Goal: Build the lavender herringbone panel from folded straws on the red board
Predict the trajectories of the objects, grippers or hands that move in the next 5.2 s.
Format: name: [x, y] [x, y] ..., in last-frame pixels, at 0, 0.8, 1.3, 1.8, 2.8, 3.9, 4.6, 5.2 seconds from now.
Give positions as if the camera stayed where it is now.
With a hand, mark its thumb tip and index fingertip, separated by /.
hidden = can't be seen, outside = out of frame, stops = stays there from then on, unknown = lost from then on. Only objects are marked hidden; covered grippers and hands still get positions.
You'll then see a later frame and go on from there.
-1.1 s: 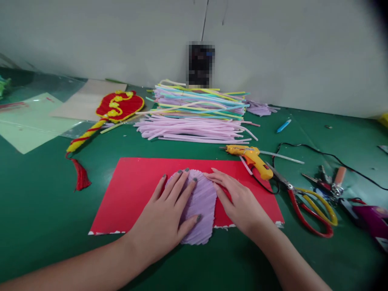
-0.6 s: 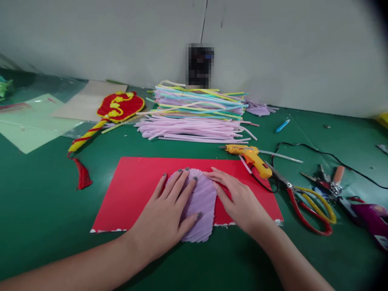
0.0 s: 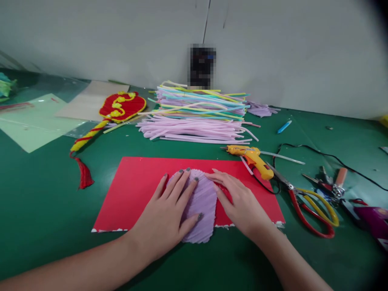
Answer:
yellow hot glue gun: [252, 157] [252, 157] [252, 157] [252, 157] [252, 157] [249, 155] [266, 140] [267, 141]
right hand: [218, 188]/[207, 176] [218, 188]/[208, 176] [217, 188]/[207, 175] [217, 188]/[205, 175] [216, 191]/[206, 176] [259, 160]/[260, 164] [270, 156]/[272, 152] [253, 159]/[266, 152]

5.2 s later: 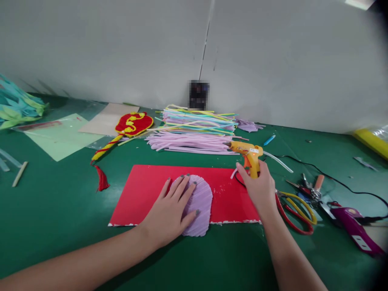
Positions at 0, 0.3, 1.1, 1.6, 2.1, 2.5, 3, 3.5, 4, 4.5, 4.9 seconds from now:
yellow hot glue gun: [250, 151] [250, 151] [247, 151] [246, 152] [237, 161] [256, 157] [249, 158] [252, 156] [256, 151] [277, 155] [274, 154]
short lavender straw piece: [233, 173] [233, 173] [233, 173] [233, 173] [233, 173] [233, 173] hidden hidden hidden [232, 155] [228, 133]
left hand: [195, 211]/[197, 185] [195, 211]/[197, 185] [196, 211]/[197, 185] [195, 211]/[196, 185] [195, 210]/[196, 182] [194, 210]/[196, 183] [195, 209]/[197, 182] [194, 209]/[196, 182] [210, 164]/[211, 162] [227, 156]/[227, 156] [223, 137]/[221, 143]
right hand: [239, 165]/[251, 160] [238, 164]/[251, 161] [237, 164]/[249, 161] [237, 166]/[249, 161] [228, 174]/[240, 171] [246, 166]/[252, 167] [239, 165]/[242, 163] [241, 164]/[245, 166] [243, 160]/[250, 159] [272, 164]/[273, 162] [269, 163]/[269, 162]

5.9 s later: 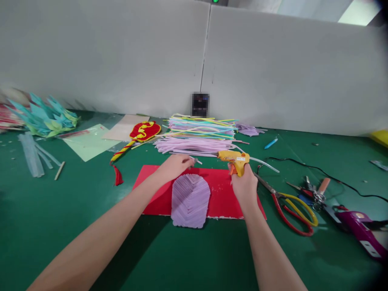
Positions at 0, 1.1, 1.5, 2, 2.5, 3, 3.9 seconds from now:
lavender herringbone panel: [190, 200] [200, 182] stops
yellow hot glue gun: [237, 159] [240, 158] [229, 181] [227, 182] [225, 185] [224, 186] [221, 186]
left hand: [194, 161]/[193, 168] [185, 176]/[186, 167] [187, 185]/[189, 187] [190, 200]/[190, 193] [189, 193]/[188, 191] [190, 197]/[186, 197] [186, 188]/[185, 191]
right hand: [231, 166]/[236, 165] [227, 168]/[237, 169] [219, 193]/[233, 188] [217, 195]/[232, 189] [218, 198]/[232, 191] [219, 199]/[232, 192] [222, 199]/[228, 193]

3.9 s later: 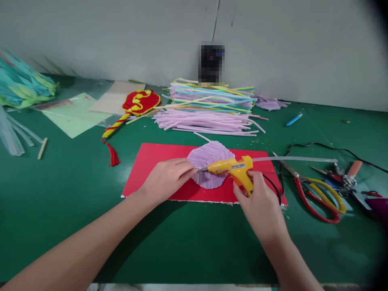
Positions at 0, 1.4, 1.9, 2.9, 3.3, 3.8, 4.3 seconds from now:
yellow hot glue gun: [236, 168] [237, 169] [236, 172] [238, 177] [238, 178] [241, 183] [257, 184]
left hand: [195, 170]/[192, 173] [195, 170]/[192, 173] [196, 170]/[192, 174] [196, 170]/[192, 174] [196, 170]/[192, 174] [201, 179]/[199, 169] [201, 183]/[201, 172]
right hand: [237, 183]/[245, 176] [239, 183]/[245, 177] [240, 189]/[246, 181] [239, 192]/[246, 186] [241, 194]/[246, 186] [241, 199]/[250, 190] [245, 200]/[265, 192]

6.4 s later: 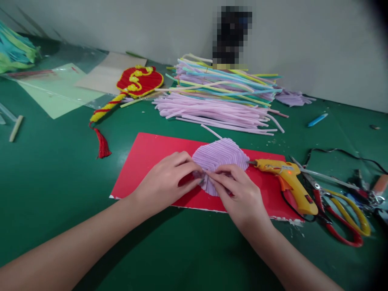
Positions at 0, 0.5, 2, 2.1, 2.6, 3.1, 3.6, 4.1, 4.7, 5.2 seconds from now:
left hand: [200, 178]/[204, 174] [203, 182]/[203, 174] [203, 183]/[201, 174] [202, 183]/[201, 174] [201, 185]/[200, 174] [203, 185]/[202, 176] [203, 185]/[202, 176] [203, 186]/[205, 177] [200, 181]/[207, 174] [199, 180]/[206, 174]
right hand: [216, 179]/[205, 175] [217, 179]/[206, 175] [225, 188]/[209, 181] [226, 189]/[209, 181] [224, 188]/[209, 181] [224, 192]/[208, 183] [225, 191]/[208, 181] [225, 194]/[209, 182] [228, 198]/[209, 188] [227, 200]/[208, 188]

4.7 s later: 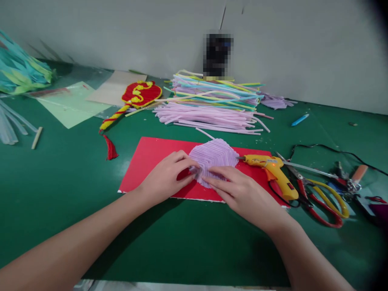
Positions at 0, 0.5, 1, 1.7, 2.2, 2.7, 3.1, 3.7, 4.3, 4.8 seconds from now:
lavender herringbone panel: [213, 162] [213, 162] [212, 164] [212, 163] [211, 164] [211, 165] [214, 145] [206, 168] stops
yellow hot glue gun: [272, 167] [272, 167] [272, 167] [287, 150] [271, 139] [290, 144] stops
short lavender straw piece: [205, 133] [205, 133] [205, 133] [205, 133] [205, 133] [205, 133] [205, 133] [205, 133] [195, 136] [232, 139]
left hand: [195, 174]/[201, 169] [194, 174]/[200, 169] [185, 158]/[191, 157] [185, 162]/[190, 159] [184, 162]/[190, 160] [180, 156]/[187, 157] [170, 145]/[176, 143] [197, 184]/[205, 159] [196, 185]/[204, 162] [186, 159]/[189, 142]
right hand: [219, 186]/[203, 180] [219, 190]/[202, 181] [246, 165]/[239, 160] [290, 167]/[296, 177] [272, 136]/[271, 141] [212, 144]/[213, 140] [236, 132]/[233, 135] [228, 148]/[229, 153] [196, 133]/[196, 133] [232, 142]/[231, 143]

